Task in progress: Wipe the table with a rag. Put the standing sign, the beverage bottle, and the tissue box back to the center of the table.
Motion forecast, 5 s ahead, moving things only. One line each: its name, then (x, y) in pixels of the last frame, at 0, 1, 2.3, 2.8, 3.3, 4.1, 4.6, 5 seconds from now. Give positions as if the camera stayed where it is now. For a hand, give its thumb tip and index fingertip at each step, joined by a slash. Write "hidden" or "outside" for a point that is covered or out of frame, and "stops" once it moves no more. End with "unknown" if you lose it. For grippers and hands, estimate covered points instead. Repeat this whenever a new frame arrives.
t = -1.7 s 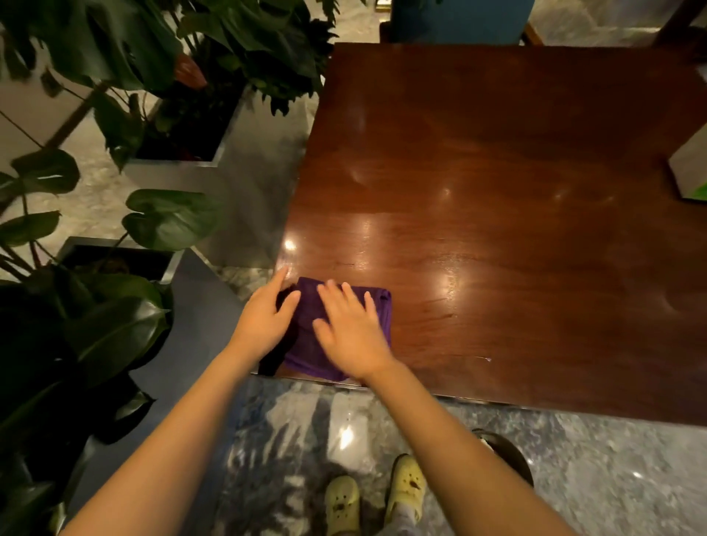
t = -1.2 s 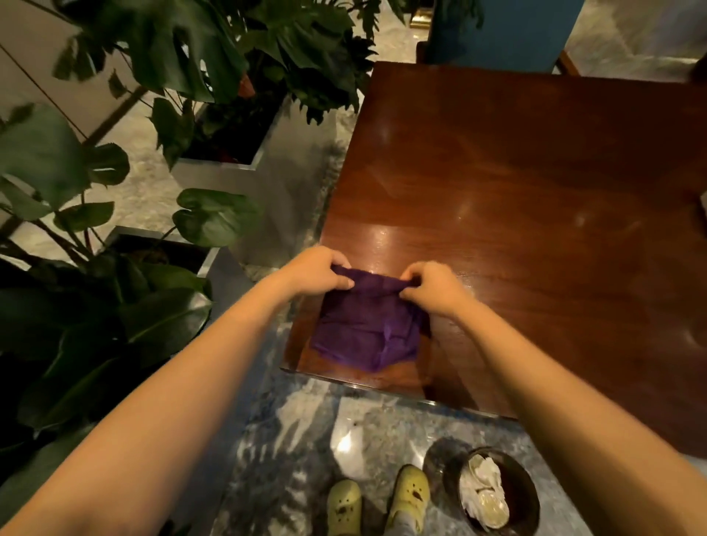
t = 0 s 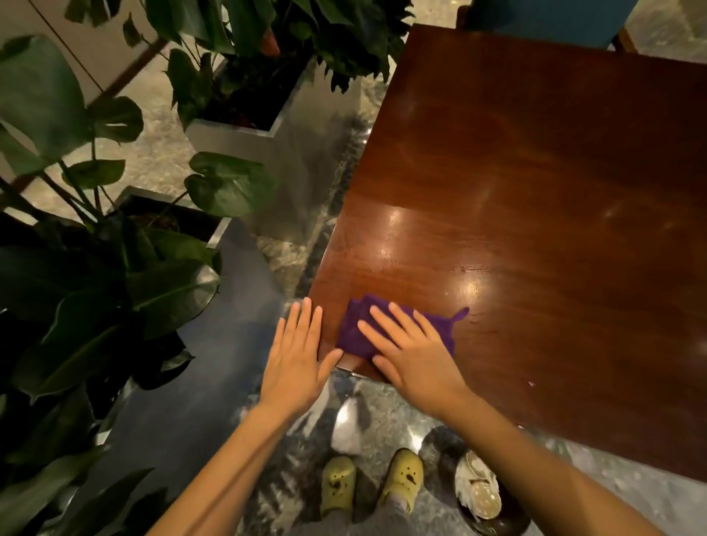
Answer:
purple rag: (398, 329) (491, 315) (310, 338) (319, 352) (477, 335) outside outside outside
left hand: (341, 350)/(315, 306) (377, 366)/(352, 308) (271, 320)/(264, 308) (303, 330)/(297, 319) (443, 303)/(442, 296) outside outside outside
right hand: (376, 358)/(366, 323) (469, 330)/(467, 301) (283, 361)/(283, 316) (338, 367)/(353, 340) (508, 356)/(519, 335) outside outside outside

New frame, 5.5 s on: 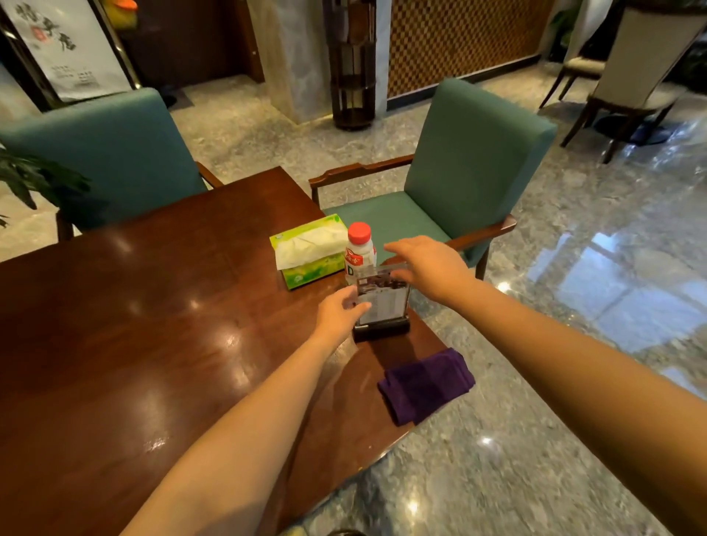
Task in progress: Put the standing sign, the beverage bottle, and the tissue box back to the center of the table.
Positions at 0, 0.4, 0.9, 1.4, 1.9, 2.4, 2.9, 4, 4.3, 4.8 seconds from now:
acrylic standing sign with black base: (381, 302) (367, 307) (291, 316) (257, 335) (148, 369) outside outside outside stops
white beverage bottle with red cap: (360, 261) (360, 261) (360, 261) (357, 267) (306, 285) (121, 333) (34, 367) (30, 375) stops
left hand: (369, 304)/(355, 287) (356, 299)/(351, 307) (271, 315)/(267, 321) (235, 338)/(235, 338) (118, 377)/(119, 367) outside outside (6, 432)/(3, 433) (171, 349)/(164, 328) (299, 281)/(265, 252)
right hand: (391, 270)/(384, 242) (363, 266)/(364, 264) (354, 255)/(362, 212) (349, 276)/(360, 251) (297, 296)/(303, 268) (110, 350)/(113, 313) (12, 386)/(21, 345) (112, 369)/(133, 323) (220, 312)/(218, 270) (316, 265)/(301, 217)

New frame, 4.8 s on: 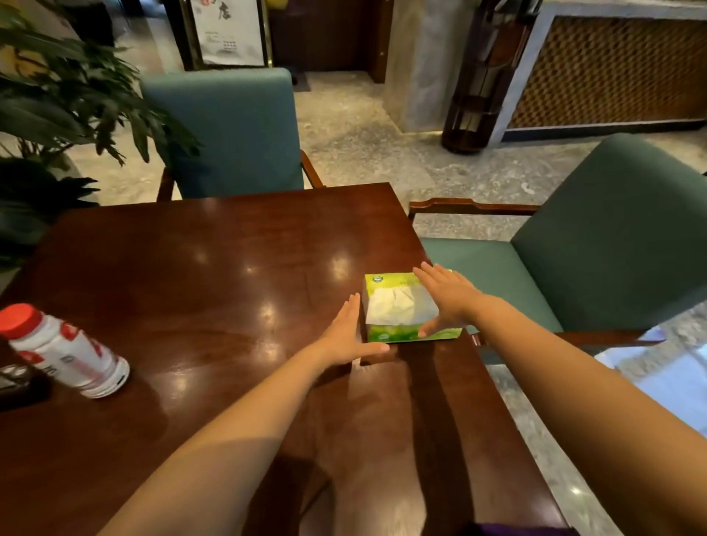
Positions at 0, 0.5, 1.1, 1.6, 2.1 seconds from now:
green tissue box: (410, 306) (414, 307) (409, 306) (292, 324) (213, 346)
left hand: (391, 347)/(357, 291) (398, 323)/(361, 272) (397, 327)/(362, 270) (267, 351)/(236, 297) (180, 376)/(157, 318)
right hand: (416, 333)/(414, 264) (417, 327)/(408, 267) (427, 325)/(410, 268) (307, 340)/(286, 271) (222, 365)/(214, 293)

